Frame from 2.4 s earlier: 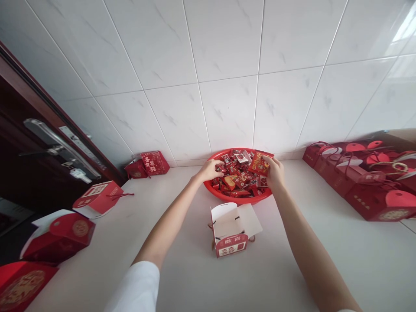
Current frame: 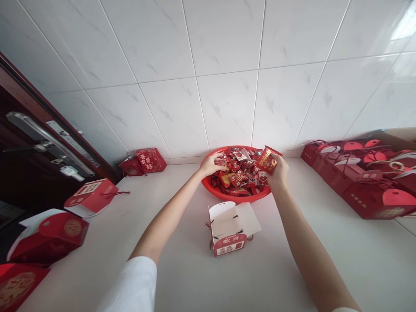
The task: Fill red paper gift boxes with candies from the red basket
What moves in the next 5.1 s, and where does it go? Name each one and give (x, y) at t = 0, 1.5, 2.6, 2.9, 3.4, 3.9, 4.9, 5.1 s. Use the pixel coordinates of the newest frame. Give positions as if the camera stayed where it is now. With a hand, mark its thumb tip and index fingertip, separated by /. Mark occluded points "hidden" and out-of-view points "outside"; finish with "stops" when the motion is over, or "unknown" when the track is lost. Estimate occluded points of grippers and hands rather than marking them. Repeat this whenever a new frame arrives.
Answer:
yellow wrapped candy: hidden (232, 161) (226, 156) stops
left hand: (227, 169)/(226, 155) (227, 157)/(227, 152) (231, 171)/(236, 163) (226, 177)/(236, 178) (225, 191)/(232, 188) (224, 190)/(227, 191) (225, 173)/(232, 171) (224, 191)/(227, 194)

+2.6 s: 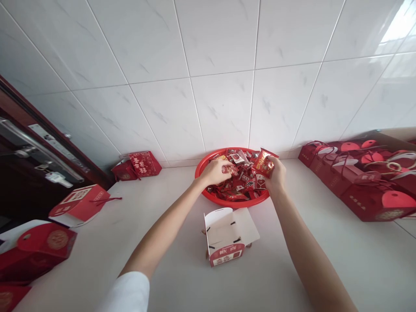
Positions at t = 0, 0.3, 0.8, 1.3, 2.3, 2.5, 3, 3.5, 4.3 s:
left hand: (229, 175)/(233, 166) (223, 181)/(234, 182) (223, 196)/(229, 192) (221, 194)/(225, 195) (222, 177)/(230, 175) (221, 196)/(224, 198) (224, 203)/(227, 197) (226, 203)/(227, 199) (228, 204)/(229, 203)

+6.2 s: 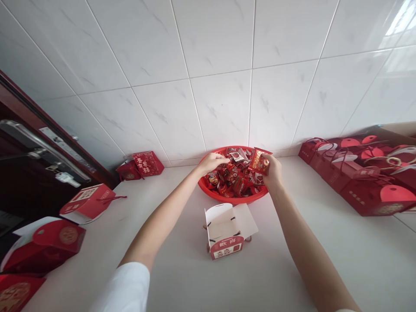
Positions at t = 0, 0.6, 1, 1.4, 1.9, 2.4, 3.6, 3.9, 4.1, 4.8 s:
red and gold snack packet: (260, 161) (260, 161) (259, 162) (259, 162) (258, 163) (251, 166) (252, 167) (251, 165) (251, 165) (246, 171)
dark red and white wrapped candy: hidden hidden hidden hidden (221, 179) (224, 170) (246, 161) (245, 162) (245, 163) (237, 175)
left hand: (231, 160)/(227, 163) (228, 197)/(226, 195) (224, 183)/(229, 180) (214, 168)/(219, 164) (220, 187)/(220, 182) (225, 175)/(228, 170) (222, 167)/(231, 168) (225, 188)/(228, 187) (227, 183)/(228, 186) (225, 207)/(228, 202)
right hand: (261, 155)/(262, 156) (261, 155)/(262, 156) (260, 155)/(261, 156) (259, 155)/(260, 156) (258, 155)/(259, 156) (251, 156)/(253, 158) (246, 158)/(248, 156) (245, 160)/(248, 156) (244, 160)/(248, 156) (236, 176)/(235, 161)

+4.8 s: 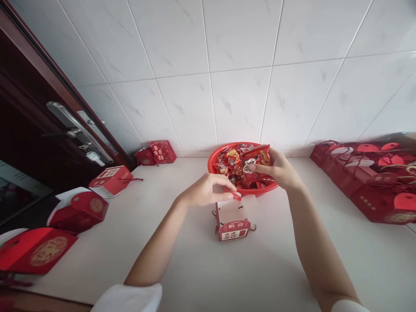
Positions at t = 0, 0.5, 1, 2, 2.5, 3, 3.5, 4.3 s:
red gift box with cream label: (233, 219) (233, 218) (235, 213) (238, 221) (239, 221) (238, 221) (241, 222) (240, 227)
red and gold snack packet: (257, 163) (246, 181) (246, 185) (235, 216) (237, 217) (237, 217) hidden hidden
dark red and white wrapped candy: (249, 166) (237, 191) (225, 213) hidden hidden hidden hidden hidden
left hand: (234, 194)/(237, 191) (215, 216)/(227, 195) (215, 216)/(237, 192) (220, 222)/(239, 191) (231, 215)/(238, 191) (236, 212)/(241, 191) (242, 210)/(243, 190) (240, 211)/(243, 194)
right hand: (249, 166)/(248, 153) (236, 197)/(238, 179) (244, 187)/(244, 184) (240, 213)/(232, 222) (242, 214)/(238, 216) (247, 224)/(241, 212) (251, 223)/(247, 231) (253, 227)/(254, 240)

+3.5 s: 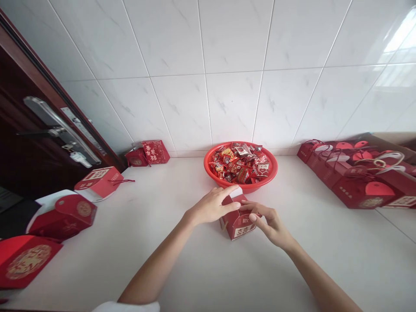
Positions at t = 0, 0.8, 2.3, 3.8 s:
red gift box with cream label: (237, 218) (238, 224) (237, 221) (271, 192)
left hand: (239, 204)/(239, 186) (237, 205)/(239, 190) (234, 211)/(237, 200) (270, 187)/(266, 178)
right hand: (249, 215)/(245, 224) (251, 217)/(252, 231) (261, 196)/(263, 205) (278, 163)/(285, 169)

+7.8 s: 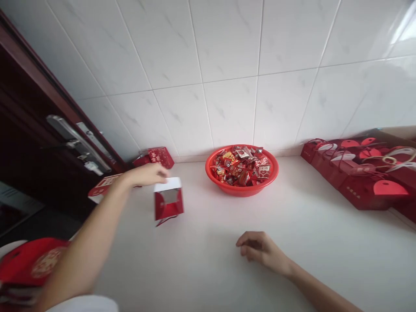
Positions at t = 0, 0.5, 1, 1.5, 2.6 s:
red gift box with gold emblem: (169, 200) (227, 227) (226, 234) (222, 235) (234, 217)
left hand: (168, 183)/(164, 186) (227, 193)/(232, 195) (220, 214)/(226, 202) (214, 218)/(224, 198) (218, 209)/(223, 192)
right hand: (241, 250)/(238, 249) (240, 211)/(255, 215) (251, 214)/(240, 210) (240, 229)/(236, 229) (257, 211)/(257, 213)

